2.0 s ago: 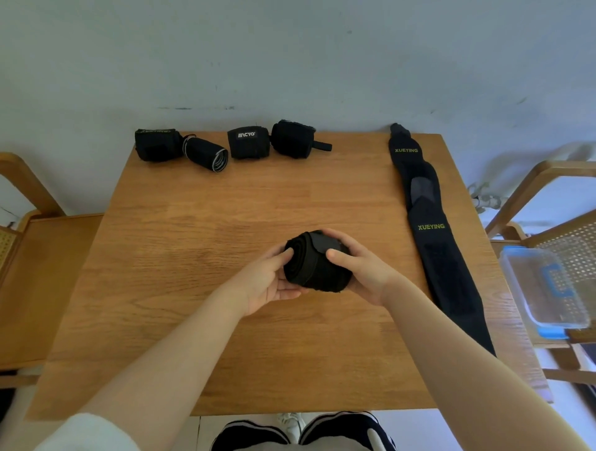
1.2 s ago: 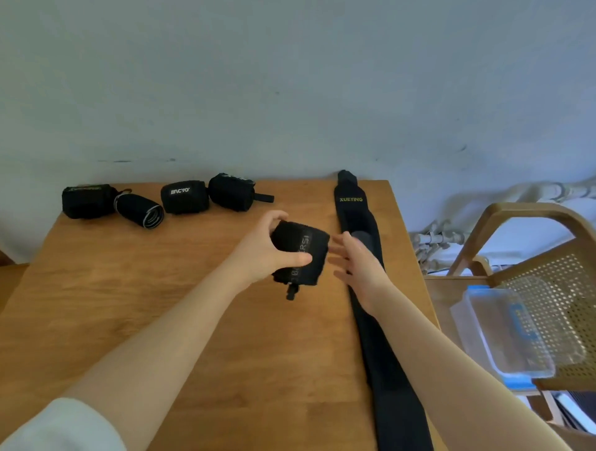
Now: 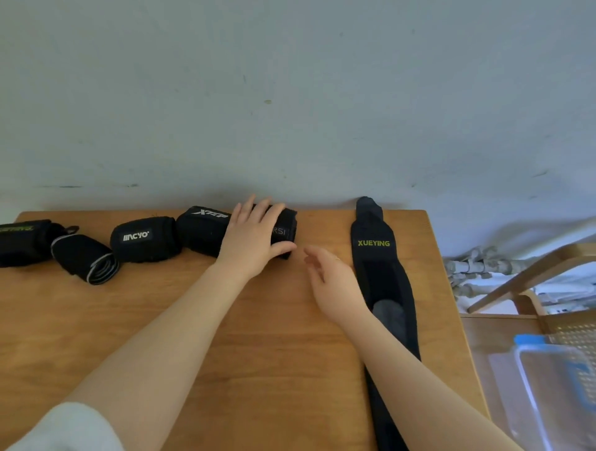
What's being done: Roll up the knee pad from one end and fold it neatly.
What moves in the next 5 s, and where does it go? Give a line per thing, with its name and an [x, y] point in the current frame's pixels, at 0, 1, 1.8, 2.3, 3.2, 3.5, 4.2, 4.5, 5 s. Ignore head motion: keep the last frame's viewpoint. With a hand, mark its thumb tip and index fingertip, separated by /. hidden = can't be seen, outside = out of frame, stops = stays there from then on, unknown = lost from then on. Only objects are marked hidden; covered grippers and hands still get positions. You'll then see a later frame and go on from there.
black knee wrap with yellow XUEYING logo: [389, 321] [406, 427] [365, 401] [360, 377] [366, 392] [369, 448] outside outside outside
left hand: [295, 239]/[281, 200] [412, 397]/[392, 354] [355, 376]/[349, 335] [355, 378]/[348, 354] [358, 372]/[353, 341] outside outside outside outside
right hand: [311, 263]/[304, 244] [424, 376]/[424, 351] [379, 334]/[363, 327] [386, 248]/[379, 253] outside outside/[365, 440] outside outside outside

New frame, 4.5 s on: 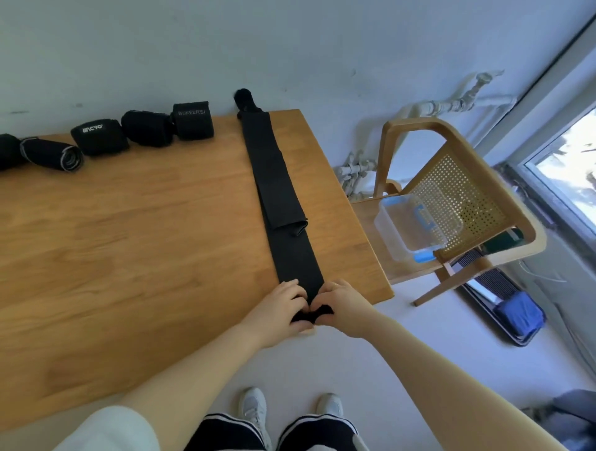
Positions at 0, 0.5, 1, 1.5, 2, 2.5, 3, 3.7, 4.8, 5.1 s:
black knee wrap with yellow XUEYING logo: [284, 212] [289, 220] [288, 221] [288, 219] [287, 217] [287, 213] [283, 206] [276, 198] [278, 185] [279, 182]
left hand: [313, 316]/[308, 306] [309, 314]/[303, 324] [316, 315]/[306, 312] [311, 320]/[304, 308] [306, 308]/[300, 299] [304, 295]/[297, 293] [302, 294]/[293, 290] [291, 281]/[296, 259] [285, 239]/[277, 237] [285, 263]/[285, 243]
right hand: [310, 314]/[305, 306] [313, 315]/[311, 310] [320, 329]/[321, 320] [319, 307]/[310, 302] [313, 300]/[315, 302] [318, 292]/[306, 284] [311, 284]/[309, 279] [309, 282]/[311, 276] [294, 242]/[294, 234] [292, 229]/[293, 215]

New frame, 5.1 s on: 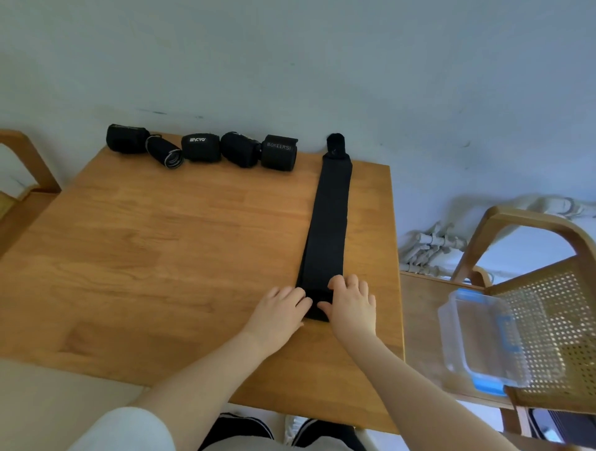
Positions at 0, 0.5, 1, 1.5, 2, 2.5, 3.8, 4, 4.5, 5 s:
black knee wrap with yellow XUEYING logo: [327, 240] [328, 235] [327, 231] [328, 222] [328, 213] [327, 213] [331, 194] [332, 198] [331, 189] [339, 240]
left hand: [299, 326]/[308, 304] [303, 291]/[316, 275] [309, 273]/[326, 264] [319, 266]/[323, 255] [316, 257]/[321, 247] [315, 256]/[325, 240] [321, 214]/[321, 202] [322, 208]/[314, 199] [317, 198]/[317, 175] [337, 238]/[329, 207]
right hand: [320, 294]/[329, 279] [320, 299]/[319, 274] [325, 280]/[325, 274] [322, 267]/[330, 266] [329, 252]/[338, 248] [336, 248]/[341, 238] [329, 209]/[339, 207] [333, 229]/[340, 205] [335, 192]/[336, 192] [317, 199]/[349, 220]

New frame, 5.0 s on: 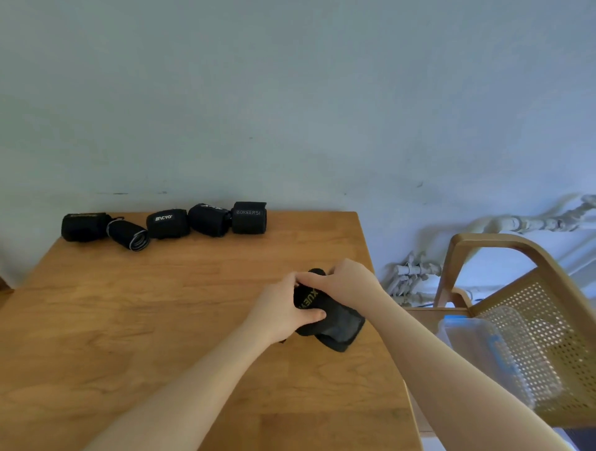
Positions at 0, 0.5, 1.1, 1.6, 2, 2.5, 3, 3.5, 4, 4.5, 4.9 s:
black knee wrap with yellow XUEYING logo: [326, 312] [310, 366] [308, 373] [308, 371] [299, 371] [294, 374] [295, 372] [299, 373] [250, 328] [166, 328] [139, 340]
left hand: [324, 310]/[309, 275] [306, 365]/[288, 348] [304, 369]/[285, 350] [305, 365]/[279, 346] [297, 368]/[274, 354] [292, 369]/[268, 355] [290, 366]/[263, 349] [291, 370]/[274, 356] [241, 331]/[238, 292] [161, 326]/[168, 288] [123, 338]/[154, 312]
right hand: [297, 273]/[332, 290] [312, 371]/[311, 342] [313, 379]/[310, 367] [327, 395]/[318, 363] [320, 372]/[315, 362] [312, 374]/[310, 364] [323, 414]/[320, 408] [311, 392]/[319, 387] [291, 324]/[283, 339] [186, 315]/[195, 318] [152, 300]/[155, 321]

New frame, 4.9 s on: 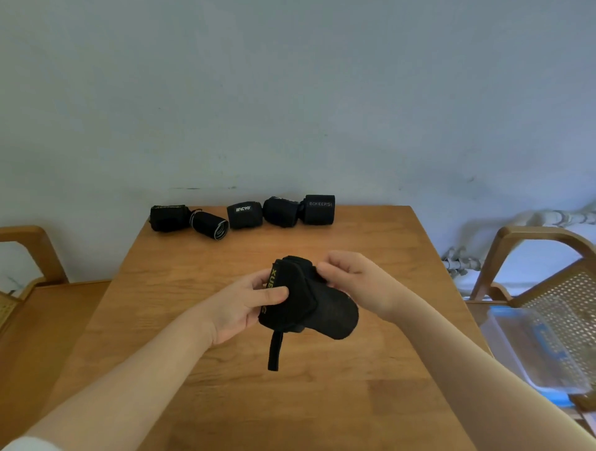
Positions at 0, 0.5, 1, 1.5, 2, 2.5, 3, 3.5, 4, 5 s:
black knee wrap with yellow XUEYING logo: [300, 297] [287, 301] [288, 312] [315, 285] [343, 286] [374, 289] [379, 300] [414, 315] [445, 321] [435, 307]
left hand: [290, 294]/[302, 276] [281, 306]/[303, 287] [292, 287]/[301, 304] [320, 284]/[313, 257] [339, 281]/[357, 284] [384, 287]/[366, 259] [380, 294]/[385, 287] [407, 322]/[410, 267] [442, 363]/[441, 284] [456, 302]/[424, 273]
right hand: [313, 262]/[312, 281] [301, 312]/[291, 276] [294, 312]/[289, 258] [302, 261]/[322, 253] [350, 294]/[335, 252] [358, 268]/[369, 259] [394, 306]/[367, 264] [407, 296]/[388, 300] [451, 292]/[421, 291] [420, 312]/[436, 286]

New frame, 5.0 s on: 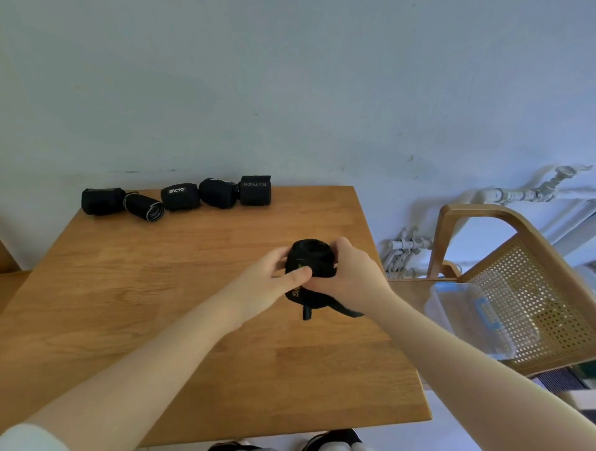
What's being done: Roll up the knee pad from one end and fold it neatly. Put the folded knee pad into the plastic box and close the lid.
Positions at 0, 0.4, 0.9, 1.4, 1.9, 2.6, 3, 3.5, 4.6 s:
black BOKEERSI knee wrap: [255, 191] [255, 191] [255, 191] [255, 191] [255, 191] [255, 191] [255, 191] [257, 185] [233, 177]
black knee wrap with yellow XUEYING logo: [312, 272] [304, 282] [314, 272] [320, 287] [328, 268] [303, 257] [287, 217] [294, 183] [259, 174]
left hand: [315, 265]/[308, 241] [306, 265]/[295, 260] [305, 259]/[304, 256] [309, 271]/[315, 278] [312, 248]/[321, 264] [301, 262]/[293, 234] [296, 224]/[287, 205] [256, 198]/[258, 176] [109, 220]/[104, 196]
right hand: [301, 278]/[323, 255] [309, 301]/[310, 262] [341, 274]/[337, 270] [332, 267]/[330, 255] [316, 280]/[319, 255] [320, 225]/[308, 233] [291, 254]/[295, 217] [298, 197]/[299, 175] [162, 213]/[150, 187]

